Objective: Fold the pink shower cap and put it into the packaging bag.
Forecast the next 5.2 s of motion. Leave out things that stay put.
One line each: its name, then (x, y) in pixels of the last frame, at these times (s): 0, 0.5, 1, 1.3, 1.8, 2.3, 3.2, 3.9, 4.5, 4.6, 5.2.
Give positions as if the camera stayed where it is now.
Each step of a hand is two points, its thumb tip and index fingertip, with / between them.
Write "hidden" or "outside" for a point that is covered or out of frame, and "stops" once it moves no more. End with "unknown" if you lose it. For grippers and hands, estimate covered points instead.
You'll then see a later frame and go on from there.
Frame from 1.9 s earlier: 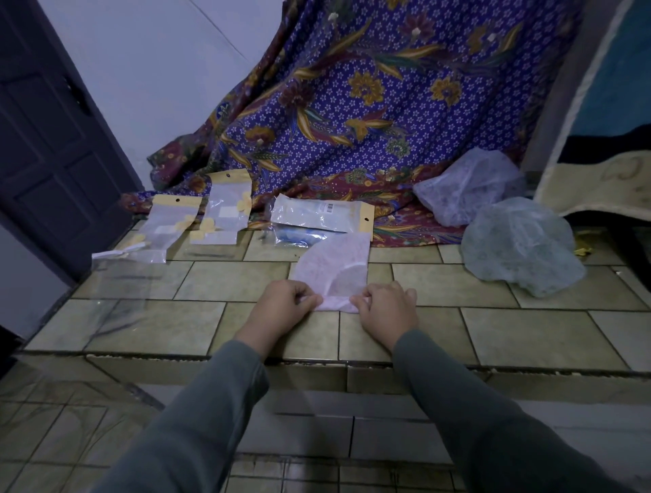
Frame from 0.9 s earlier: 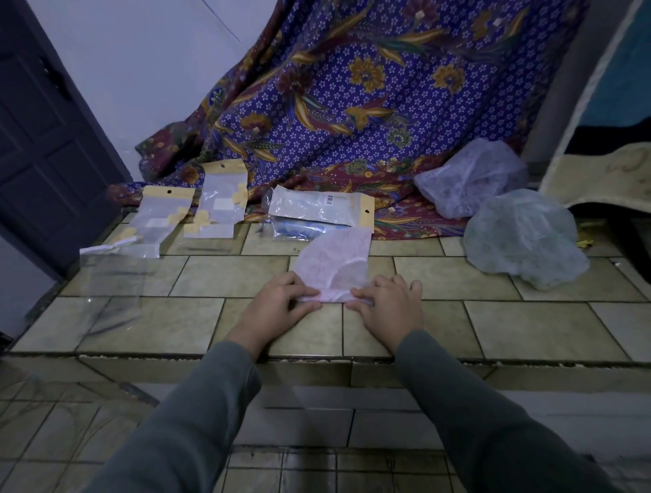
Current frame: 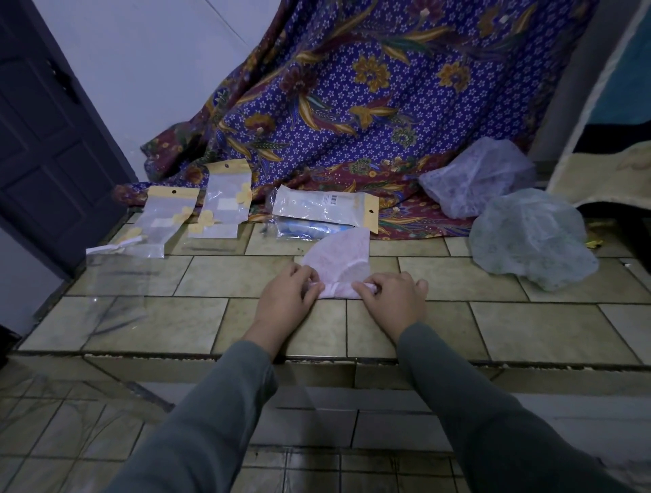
pink shower cap: (338, 265) (339, 265) (337, 270) (337, 272) (339, 270) (339, 268) (342, 277) (344, 274) (347, 279) stops
left hand: (320, 286)/(314, 284) (326, 297)/(321, 282) (324, 297)/(319, 290) (322, 288)/(316, 291) (317, 288)/(316, 282) (322, 295)/(320, 279) (317, 287)/(318, 283) (322, 287)/(327, 279) (331, 288)/(331, 285) (331, 287)/(332, 285) (326, 281)/(327, 279)
right hand: (357, 279)/(367, 285) (355, 297)/(361, 294) (355, 298)/(359, 292) (360, 284)/(362, 288) (358, 277)/(361, 271) (351, 293)/(356, 282) (368, 279)/(363, 282) (364, 279)/(359, 276) (362, 285)/(359, 278) (364, 283)/(360, 280) (366, 274)/(365, 273)

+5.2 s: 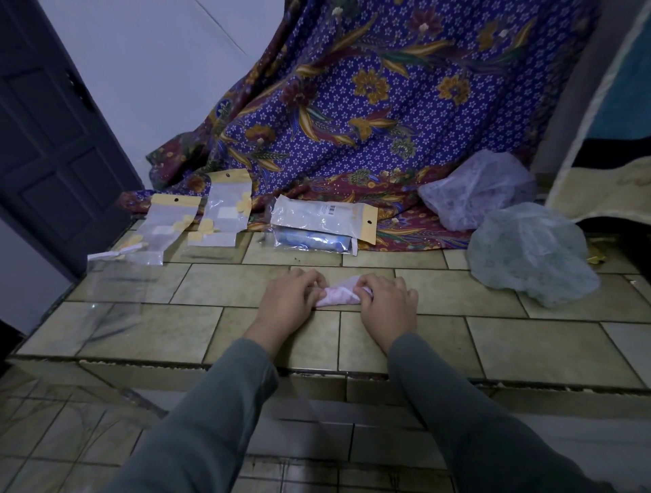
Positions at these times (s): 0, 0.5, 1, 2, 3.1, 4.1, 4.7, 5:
pink shower cap: (340, 294) (341, 293) (341, 293) (341, 294) (331, 294) (204, 276) (261, 249) (280, 268)
clear plastic bag with white strip: (115, 294) (115, 294) (115, 294) (115, 294) (115, 294) (128, 274) (236, 302) (293, 327)
left hand: (321, 292)/(322, 290) (336, 307)/(326, 290) (333, 290)/(330, 288) (328, 287)/(326, 283) (324, 297)/(320, 277) (137, 295)/(141, 281) (234, 283)/(244, 286) (237, 265)/(234, 254)
right hand: (361, 285)/(361, 284) (352, 301)/(359, 299) (364, 285)/(361, 289) (355, 286)/(357, 280) (349, 292)/(350, 290) (220, 284)/(229, 290) (278, 263)/(283, 264) (295, 274)/(301, 271)

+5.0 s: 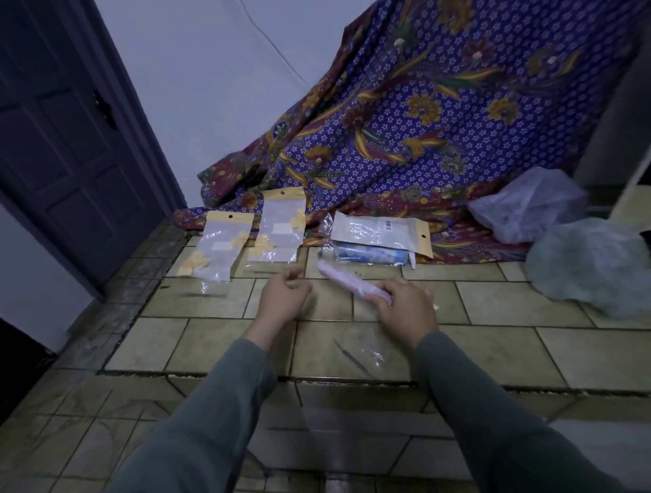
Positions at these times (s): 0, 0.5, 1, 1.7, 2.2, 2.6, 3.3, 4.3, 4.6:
pink shower cap: (354, 283) (356, 297) (349, 301) (355, 314) (348, 305) (376, 309) (410, 304) (397, 224) (404, 230)
clear plastic bag with white strip: (371, 341) (379, 339) (391, 309) (394, 308) (406, 311) (408, 307) (419, 305) (407, 223) (415, 231)
left hand: (312, 281)/(304, 270) (350, 294)/(345, 287) (344, 296)/(346, 292) (354, 304)/(356, 306) (325, 298)/(311, 293) (348, 298)/(350, 300) (348, 285)/(354, 283) (357, 297)/(348, 287) (357, 295)/(347, 286)
right hand: (371, 289)/(373, 286) (358, 308)/(360, 280) (358, 325)/(359, 308) (364, 313)/(362, 300) (374, 309)/(372, 298) (381, 308)/(372, 295) (397, 304)/(395, 293) (387, 232)/(387, 216) (395, 242)/(398, 226)

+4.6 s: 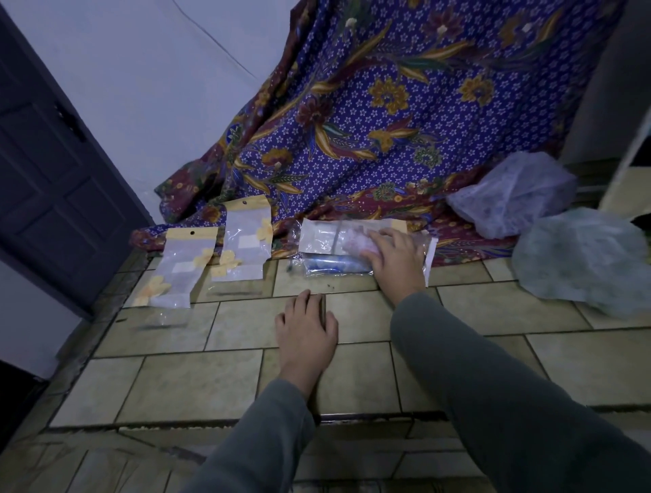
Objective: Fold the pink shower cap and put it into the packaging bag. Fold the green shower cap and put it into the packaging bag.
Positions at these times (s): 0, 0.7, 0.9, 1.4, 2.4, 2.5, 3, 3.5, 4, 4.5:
pink shower cap: (368, 242) (376, 286) (389, 293) (416, 286) stops
clear plastic bag with white strip: (376, 247) (391, 286) (407, 297) (410, 291) stops
green shower cap: (583, 260) (583, 260) (583, 260) (581, 258) (460, 300) (432, 304) (368, 325) (315, 338) (308, 335) (322, 310)
left hand: (329, 313)/(319, 301) (327, 311)/(319, 296) (356, 317)/(348, 298) (528, 310)/(517, 281) (446, 227)/(443, 241) (422, 232)/(419, 251) (354, 267)/(349, 264) (320, 305)/(298, 268) (293, 292)/(295, 306) (288, 252)/(277, 261)
right hand: (367, 249)/(369, 230) (376, 286)/(374, 266) (403, 287)/(404, 271) (587, 308)/(611, 277) (537, 247)/(529, 263) (497, 247)/(492, 237) (396, 264)/(396, 274) (351, 292)/(339, 254) (334, 282)/(332, 280) (367, 252)/(358, 254)

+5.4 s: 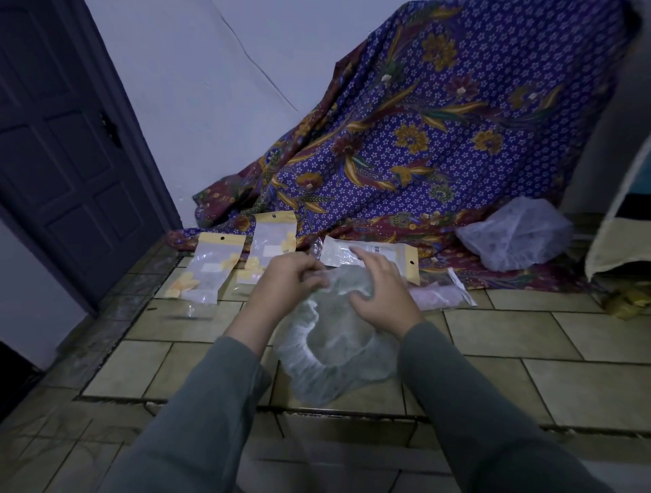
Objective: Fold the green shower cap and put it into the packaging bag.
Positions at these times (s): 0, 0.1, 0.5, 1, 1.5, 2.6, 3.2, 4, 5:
green shower cap: (336, 335) (340, 340) (340, 351) (327, 351) (321, 352) (322, 367) (328, 355) (314, 348) (341, 362)
left hand: (328, 281)/(326, 275) (334, 280)/(332, 270) (316, 313)/(301, 305) (282, 280)/(284, 260) (292, 278)/(290, 288) (310, 304)/(298, 308) (295, 287)/(291, 304) (320, 333)/(287, 312) (334, 292)/(319, 297)
right hand: (347, 291)/(349, 249) (334, 276)/(339, 261) (366, 284)/(369, 291) (353, 291)/(350, 284) (359, 294)/(362, 307) (354, 311)/(363, 297) (359, 305)/(369, 299) (339, 330)/(350, 311) (385, 289)/(381, 297)

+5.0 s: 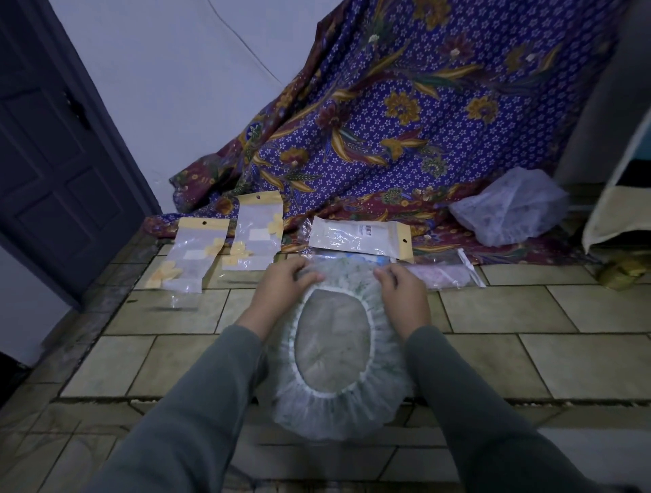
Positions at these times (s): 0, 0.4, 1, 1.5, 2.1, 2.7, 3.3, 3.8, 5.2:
green shower cap: (336, 348) (335, 344) (345, 330) (349, 325) (350, 321) (349, 317) (355, 301) (348, 308) (351, 315)
left hand: (325, 275)/(310, 281) (308, 266)/(296, 284) (349, 299)/(329, 270) (347, 302)/(327, 268) (354, 331)/(345, 302) (327, 351)/(324, 336) (315, 310)/(301, 323) (306, 293)/(292, 291) (330, 315)/(325, 287)
right hand: (379, 270)/(375, 278) (374, 262)/(376, 271) (358, 305)/(360, 286) (361, 308)/(373, 282) (356, 353)/(365, 306) (384, 394)/(377, 353) (413, 297)/(413, 304) (398, 292)/(405, 287) (376, 303)/(378, 281)

